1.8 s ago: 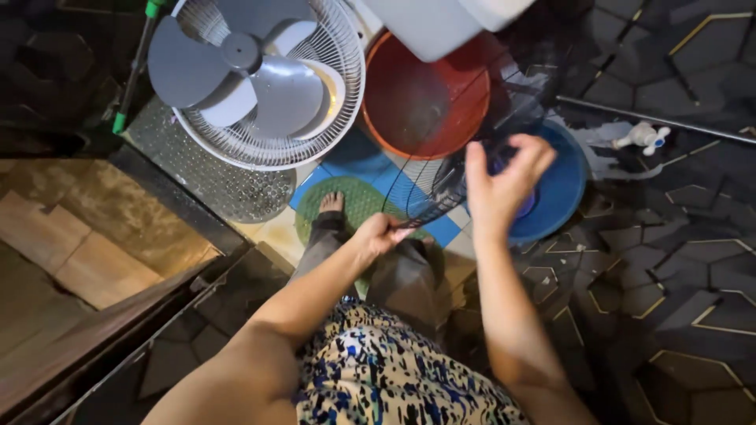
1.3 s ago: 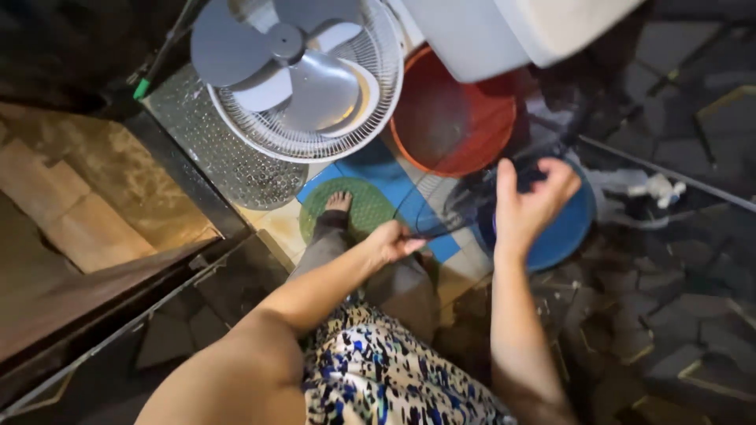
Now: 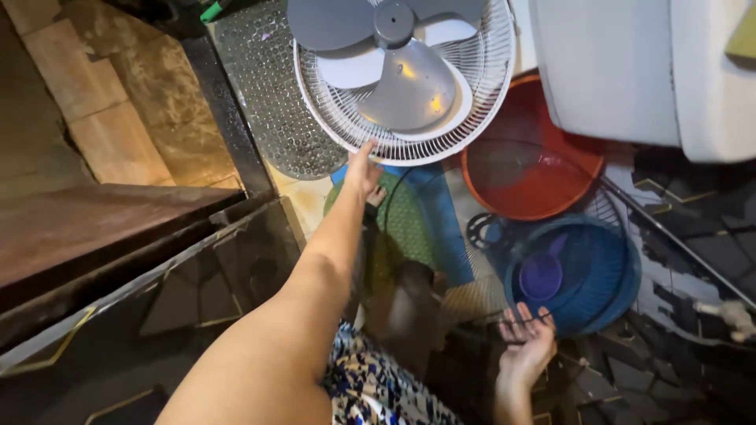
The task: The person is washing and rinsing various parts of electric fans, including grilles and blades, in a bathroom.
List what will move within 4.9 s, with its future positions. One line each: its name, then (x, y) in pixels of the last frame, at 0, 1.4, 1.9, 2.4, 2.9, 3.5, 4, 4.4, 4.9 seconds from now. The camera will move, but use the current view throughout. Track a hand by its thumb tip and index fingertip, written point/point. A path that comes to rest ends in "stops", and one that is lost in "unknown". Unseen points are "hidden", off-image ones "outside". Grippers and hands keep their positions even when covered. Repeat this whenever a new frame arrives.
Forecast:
black wire fan grille: (496, 234) (447, 100) (418, 73) (418, 73) (418, 73) (418, 73) (418, 73) hidden hidden
white fan grille with stacked grey and white blades: (404, 59) (398, 67) (389, 64) (403, 68) (403, 78) (393, 72) (402, 95) (427, 91) (409, 79)
left hand: (373, 142)/(365, 139) (336, 172)/(336, 152) (333, 173)/(333, 157) (353, 157)/(348, 149) (363, 171)/(378, 172) (343, 138)/(309, 147) (329, 96)/(296, 102) (343, 104)/(334, 104) (341, 99)/(339, 96)
right hand: (539, 322)/(544, 308) (490, 184)/(484, 174) (467, 112)/(498, 98) (432, 144)/(442, 129) (432, 161)/(444, 147) (458, 150)/(464, 146) (505, 136)/(549, 136) (528, 137)/(536, 137) (506, 134)/(518, 138)

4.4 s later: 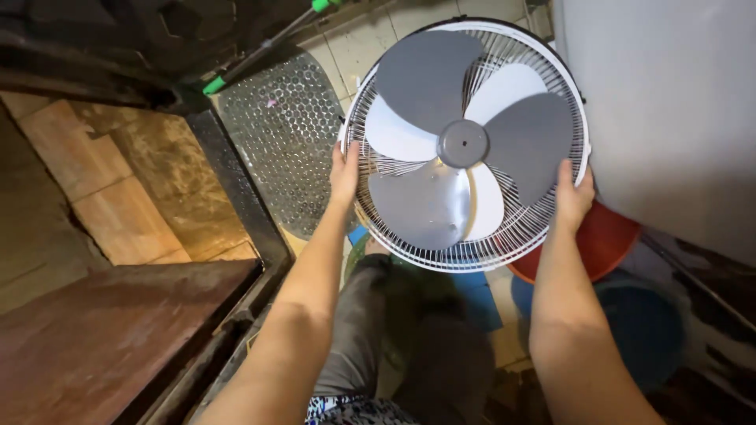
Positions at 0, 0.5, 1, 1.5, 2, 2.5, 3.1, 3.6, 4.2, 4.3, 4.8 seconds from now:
white fan grille with stacked grey and white blades: (465, 144) (454, 144) (485, 126) (531, 136) (507, 137) (494, 167) (511, 170) (467, 169) (442, 169) (437, 169) (410, 179)
left hand: (355, 144)/(343, 139) (358, 148)/(352, 141) (382, 212)/(286, 119) (395, 294)/(306, 248) (341, 239)/(274, 180) (317, 296)/(287, 240) (407, 247)/(371, 196) (377, 227)/(353, 189) (363, 207)/(344, 181) (363, 208)/(342, 181) (346, 239)/(304, 221)
right hand: (564, 163)/(573, 160) (547, 170)/(559, 171) (568, 172)/(560, 167) (582, 196)/(547, 179) (582, 213)/(577, 201) (633, 280)/(672, 271) (657, 260)/(699, 260) (574, 243)/(613, 244) (533, 216)/(564, 219) (531, 216)/(561, 218) (527, 229)/(568, 212)

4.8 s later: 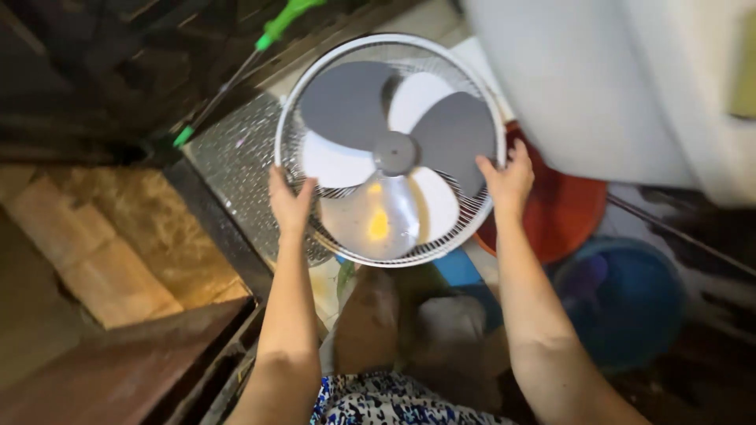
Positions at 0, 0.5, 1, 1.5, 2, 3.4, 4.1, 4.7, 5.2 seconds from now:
white fan grille with stacked grey and white blades: (390, 150) (415, 152) stops
yellow sponge: (744, 77) (753, 151) (646, 335) (617, 370) (606, 331) outside outside outside outside
purple plastic water dipper: (581, 281) (581, 281) (581, 281) (581, 281) (581, 281) outside outside outside outside
left hand: (313, 179)/(273, 162) (486, 217)/(475, 182) (611, 292)/(605, 259) (586, 347)/(580, 329) (577, 320)/(572, 308) (703, 394)/outside outside outside outside
right hand: (480, 158)/(518, 140) (673, 150)/(745, 112) (585, 306)/(629, 292) (578, 354)/(587, 346) (562, 338)/(568, 336) outside outside outside outside

